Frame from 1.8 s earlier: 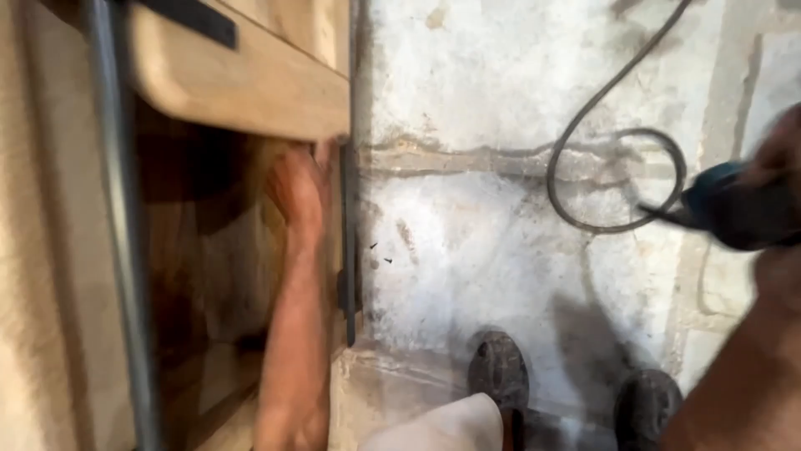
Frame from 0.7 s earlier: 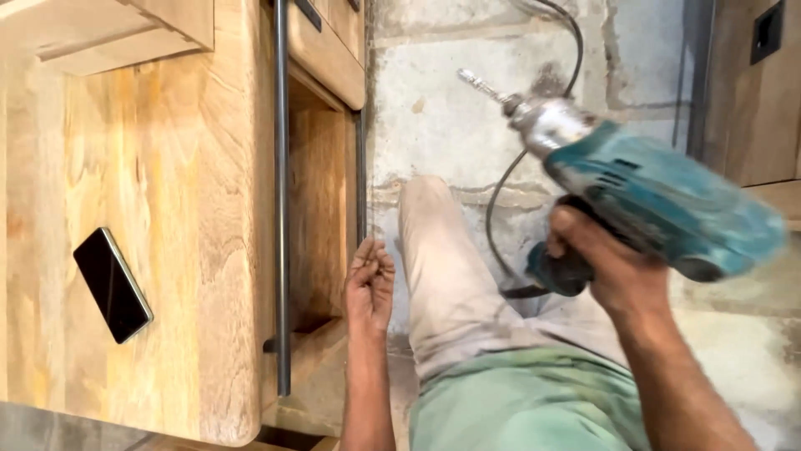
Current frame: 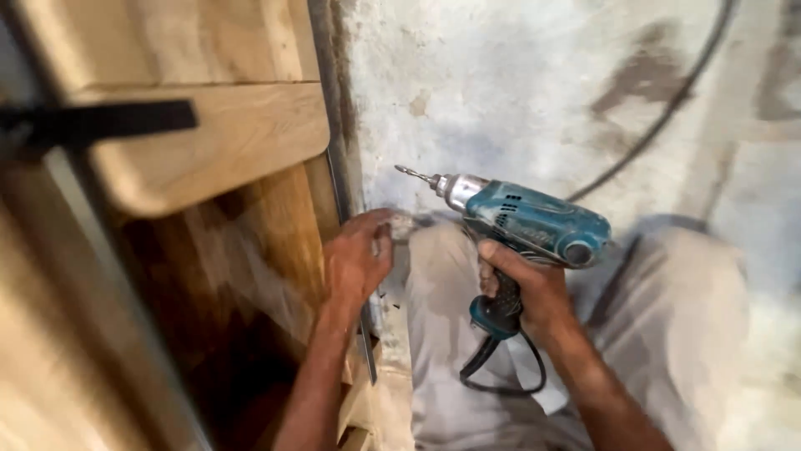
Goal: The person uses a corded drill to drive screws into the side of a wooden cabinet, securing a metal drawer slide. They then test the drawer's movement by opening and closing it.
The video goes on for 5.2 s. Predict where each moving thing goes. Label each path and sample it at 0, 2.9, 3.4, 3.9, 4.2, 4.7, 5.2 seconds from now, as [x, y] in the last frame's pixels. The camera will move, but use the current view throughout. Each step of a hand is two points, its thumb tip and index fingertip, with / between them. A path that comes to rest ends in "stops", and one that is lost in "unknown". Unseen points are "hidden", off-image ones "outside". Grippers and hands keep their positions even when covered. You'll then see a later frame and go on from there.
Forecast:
teal corded drill: [526, 228] hidden hidden [483, 215] [450, 224] [422, 214] [410, 204]
small black screw: hidden hidden [391, 148] [382, 150] [350, 154] [346, 141] [342, 133]
left hand: [372, 226]/[377, 208] [385, 145]/[396, 149] [385, 146]/[395, 149] [389, 158]/[395, 154] [374, 224]/[385, 193] [363, 230]/[374, 220] [372, 228]/[390, 219]

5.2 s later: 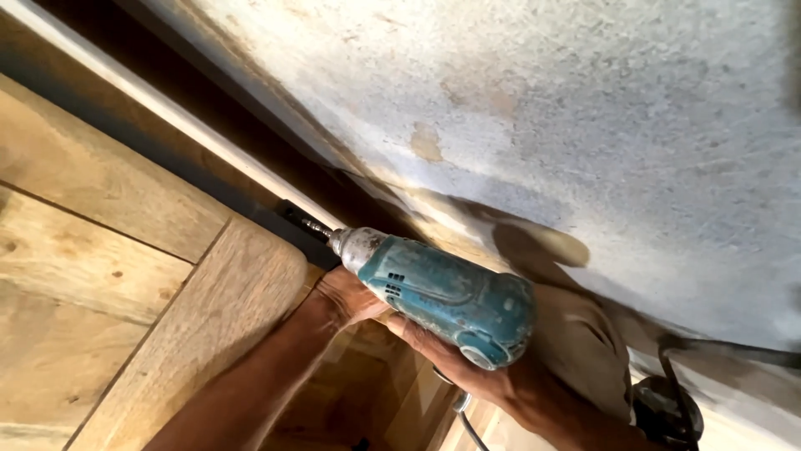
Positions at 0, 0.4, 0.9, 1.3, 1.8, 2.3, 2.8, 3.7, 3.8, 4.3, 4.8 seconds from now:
teal corded drill: [436, 296] [430, 283] [423, 285] [414, 270] [414, 267] [406, 261] [401, 247] outside outside outside outside
wooden sliding cabinet door: [110, 276] [110, 276] [110, 276] [110, 276] [110, 276] [110, 276] [110, 276] [110, 276] [110, 276] [110, 276] outside
left hand: [406, 288]/[428, 267] [403, 285]/[428, 260] [413, 281]/[432, 256] [414, 274]/[429, 249] [420, 275]/[430, 255] [426, 266]/[443, 251] [423, 274]/[447, 249] [269, 425]/[248, 402] outside/[198, 433] outside outside
right hand: [398, 335]/[399, 304] [398, 326]/[399, 293] [390, 312]/[393, 295] [388, 304]/[387, 280] [385, 301]/[385, 273] [380, 291]/[363, 259] [377, 293]/[371, 253] outside outside outside outside

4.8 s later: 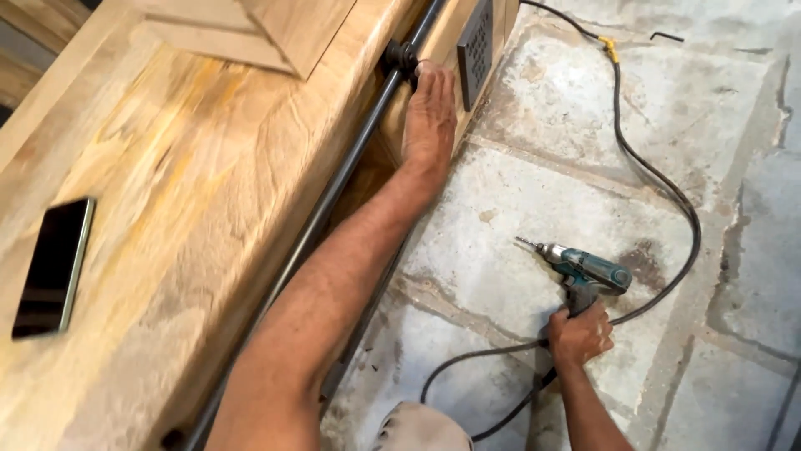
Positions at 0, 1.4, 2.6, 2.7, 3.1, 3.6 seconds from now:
teal corded drill: [584, 272] [634, 409] stops
wooden sliding cabinet door: [466, 69] [366, 220] [442, 123] [421, 154] [341, 285] [354, 268]
left hand: [428, 117]/[452, 70] [345, 369]/[267, 365] [392, 185]/[397, 151] [372, 231]/[369, 199] outside outside/[248, 446]
right hand: [566, 310]/[597, 302] outside/[659, 450] outside/[668, 436] stops

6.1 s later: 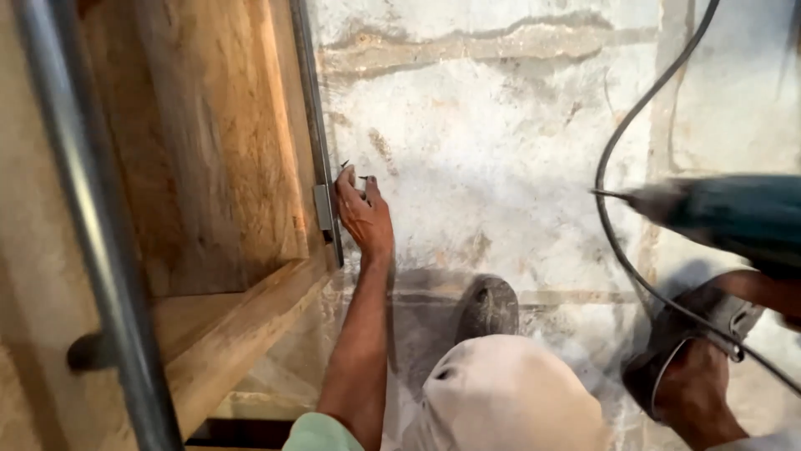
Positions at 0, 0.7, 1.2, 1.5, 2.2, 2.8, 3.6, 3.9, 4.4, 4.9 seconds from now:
teal corded drill: hidden [462, 239] [446, 285] [435, 287] [412, 239] [423, 222] [423, 212] [421, 212] [424, 216] [448, 212]
small black screw: [364, 178] [361, 200] [341, 216] [351, 204] hidden hidden hidden hidden hidden hidden
left hand: [370, 181]/[351, 167] [362, 211]/[364, 209] [335, 218]/[342, 219] [349, 208]/[355, 205] [367, 182]/[355, 175] [370, 192]/[359, 173] [343, 195]/[345, 178] [352, 191]/[351, 175] [355, 189]/[353, 171] [350, 183]/[344, 166]

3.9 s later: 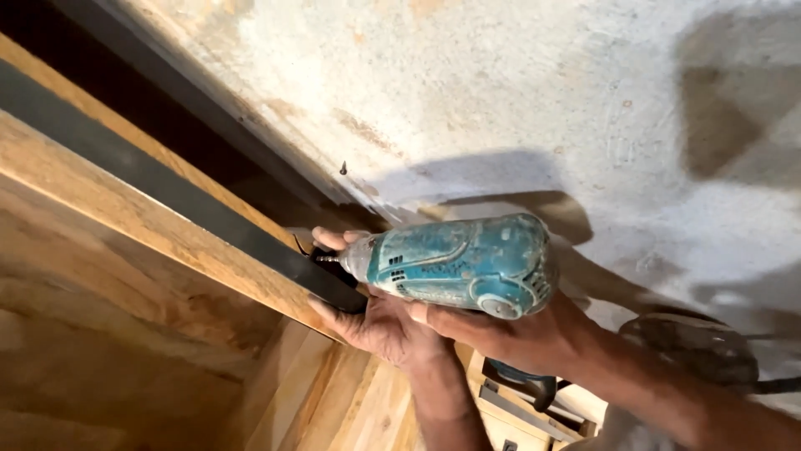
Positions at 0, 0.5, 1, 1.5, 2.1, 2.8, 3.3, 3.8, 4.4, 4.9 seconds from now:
teal corded drill: [453, 264] [462, 266] [520, 236] [612, 189] [519, 214] [592, 235] stops
left hand: [314, 299]/[317, 238] [316, 297]/[315, 234] [305, 291]/[302, 224] [308, 314]/[307, 256] [383, 371]/[371, 299] [353, 338]/[329, 288] [372, 316]/[344, 279] [370, 329]/[360, 280] [356, 322]/[362, 275] [394, 325]/[404, 267]
right hand: [426, 329]/[420, 305] [433, 321]/[434, 305] [467, 301]/[499, 322] [518, 281]/[528, 276] [414, 364]/[462, 325] [305, 313]/[294, 263] [311, 302]/[299, 251] [308, 233]/[305, 215] [344, 207]/[347, 197] [316, 237]/[295, 212]

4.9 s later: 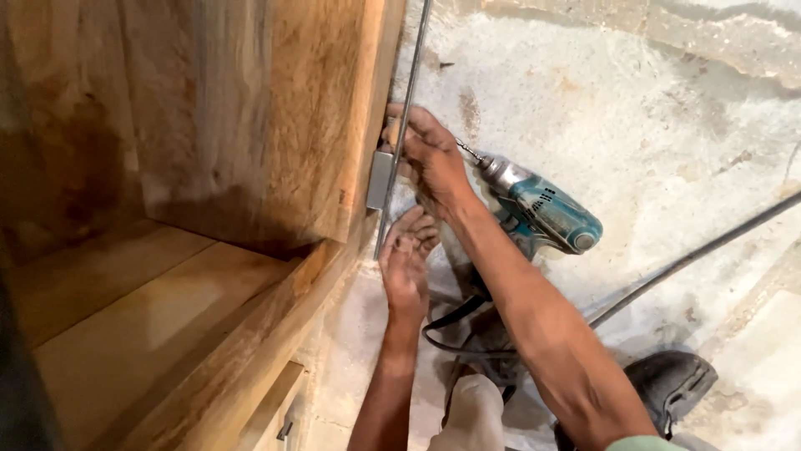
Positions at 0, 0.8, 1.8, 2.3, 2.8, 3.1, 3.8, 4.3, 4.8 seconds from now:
small wooden shim: hidden [510, 150] [521, 175] [515, 174] [535, 184] [530, 187] [522, 180] [576, 232] [574, 290]
left hand: [393, 243]/[411, 208] [374, 184]/[379, 148] [379, 152]/[386, 140] [429, 145]/[437, 129] [389, 174]/[400, 147] [385, 166]/[395, 147] [384, 162]/[381, 138] [384, 161]/[386, 139] [418, 217]/[444, 206]
right hand: [394, 138]/[385, 112] [503, 156]/[490, 143] [522, 180]/[506, 168] [521, 180]/[504, 167] [534, 190]/[517, 171] [532, 196]/[515, 175] [518, 189]/[502, 171] [551, 226]/[549, 217] [534, 273]/[547, 247]

